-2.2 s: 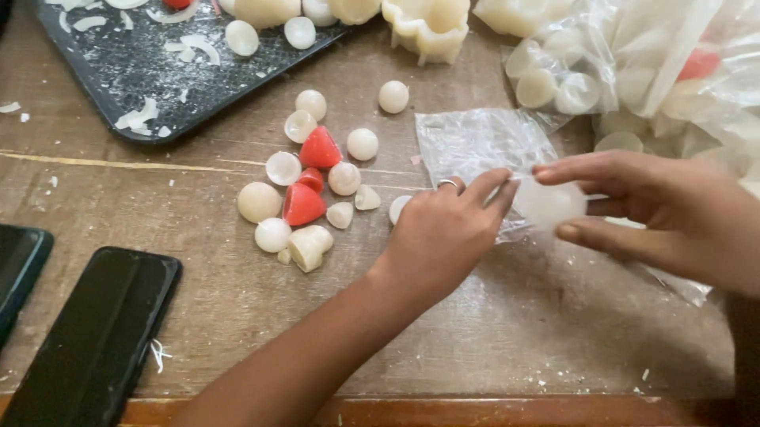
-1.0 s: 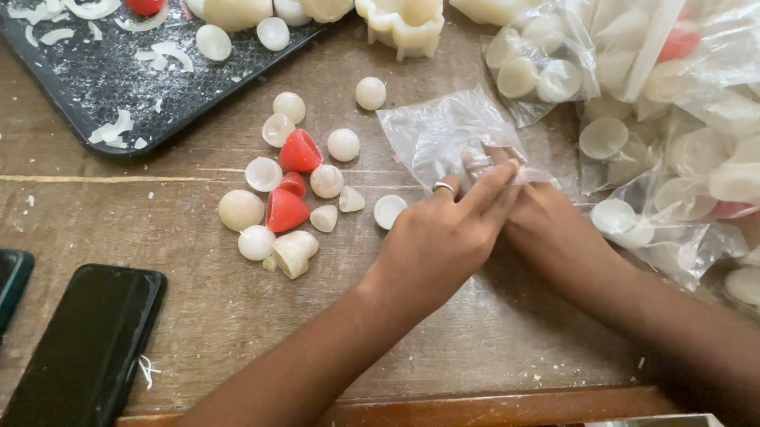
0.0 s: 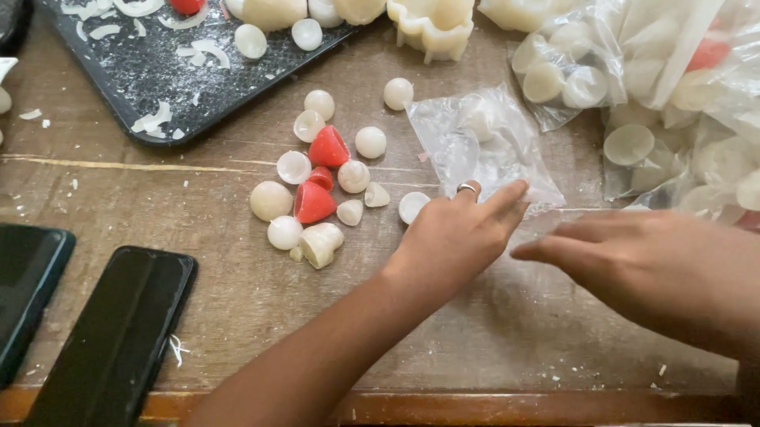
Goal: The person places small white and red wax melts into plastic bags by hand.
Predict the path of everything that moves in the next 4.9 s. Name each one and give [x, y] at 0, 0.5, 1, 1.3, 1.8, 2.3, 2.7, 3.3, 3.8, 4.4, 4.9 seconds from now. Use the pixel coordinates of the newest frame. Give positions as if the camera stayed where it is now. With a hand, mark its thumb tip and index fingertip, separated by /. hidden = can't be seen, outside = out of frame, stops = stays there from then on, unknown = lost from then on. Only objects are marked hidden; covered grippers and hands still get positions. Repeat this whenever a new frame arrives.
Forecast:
clear zip plastic bag: [481, 148] [488, 127] [478, 165] [477, 147] [483, 136] [475, 136] [479, 141] [467, 134] [461, 145] [467, 145] [458, 139]
red cone wax melt: [328, 148] [325, 152] [454, 96] [595, 154] [482, 166] [466, 162] [461, 157] [431, 131] [424, 133] stops
red cone wax melt: [313, 203] [313, 203] [313, 203] [313, 203] [313, 203] [313, 203] [313, 203] [313, 203] [313, 203] [305, 209] [667, 84]
left hand: [485, 232]/[505, 205] [475, 233]/[481, 229] [480, 225]/[505, 196] [469, 201]/[506, 153] [491, 206]/[525, 160] [480, 215]/[531, 168] [486, 220]/[536, 172] [476, 214]/[526, 166] [462, 227]/[494, 192] [488, 220]/[486, 181] [458, 185]/[501, 149]
right hand: [567, 268]/[523, 235] [330, 169]/[321, 143] [477, 86]/[441, 56] [638, 146]/[579, 113] [489, 208]/[485, 165] [503, 221]/[477, 181] [503, 236]/[460, 196] [485, 216]/[465, 188] [553, 242]/[506, 211] [328, 220]/[302, 205] [703, 82]/[644, 73]

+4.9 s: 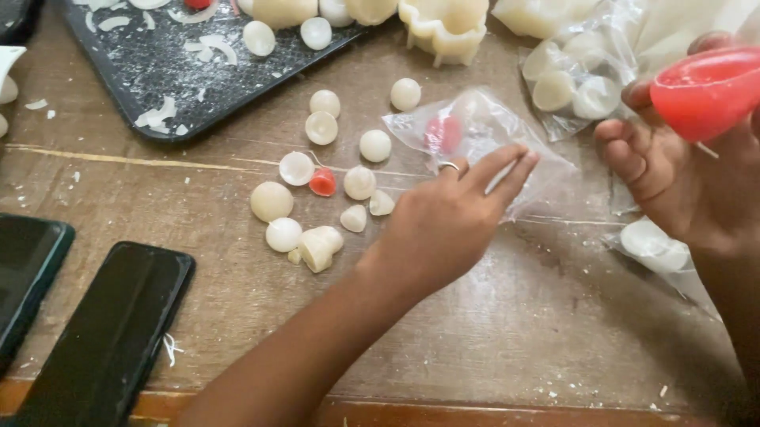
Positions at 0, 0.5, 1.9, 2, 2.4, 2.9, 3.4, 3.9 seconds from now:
clear zip plastic bag: [481, 142] [489, 127] [493, 139] [490, 137] [487, 147] [481, 143] [475, 126] [481, 148]
red cone wax melt: [707, 93] [533, 179] [493, 153] [493, 153] [493, 153] [493, 153] [493, 153] [501, 133]
cream cone wax melt: [319, 247] [319, 247] [319, 247] [319, 247] [328, 238] [620, 115] [526, 140] [463, 157]
left hand: [478, 190]/[526, 154] [482, 185]/[533, 124] [500, 231]/[512, 189] [502, 232]/[499, 196] [510, 235]/[523, 199] [472, 186]/[501, 145] [480, 197]/[516, 145] [467, 182]/[499, 146]
right hand: [746, 91]/[681, 80] [522, 208]/[531, 146] [474, 252]/[436, 221] [396, 258]/[367, 223] [349, 267]/[327, 216] [641, 149]/[593, 91] [488, 195]/[485, 169] [534, 179]/[507, 169]

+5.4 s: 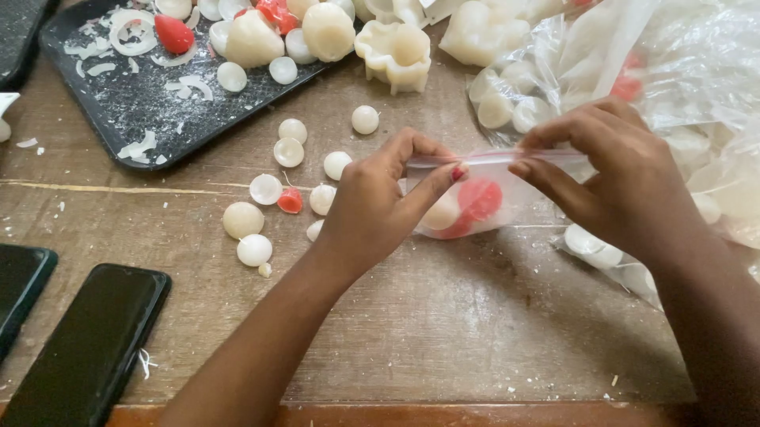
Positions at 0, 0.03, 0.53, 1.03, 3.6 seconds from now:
clear zip plastic bag: [481, 190] [481, 189] [478, 200] [482, 215] [759, 138]
red cone wax melt: [479, 198] [477, 199] [478, 214] [487, 218] outside
left hand: [453, 172]/[445, 161] [450, 171]/[445, 159] [440, 173]/[440, 159] [448, 203]/[439, 190] [465, 251]/[479, 222]
right hand: [521, 177]/[534, 147] [525, 177]/[535, 142] [522, 219]/[522, 170] [536, 196]/[532, 182] outside

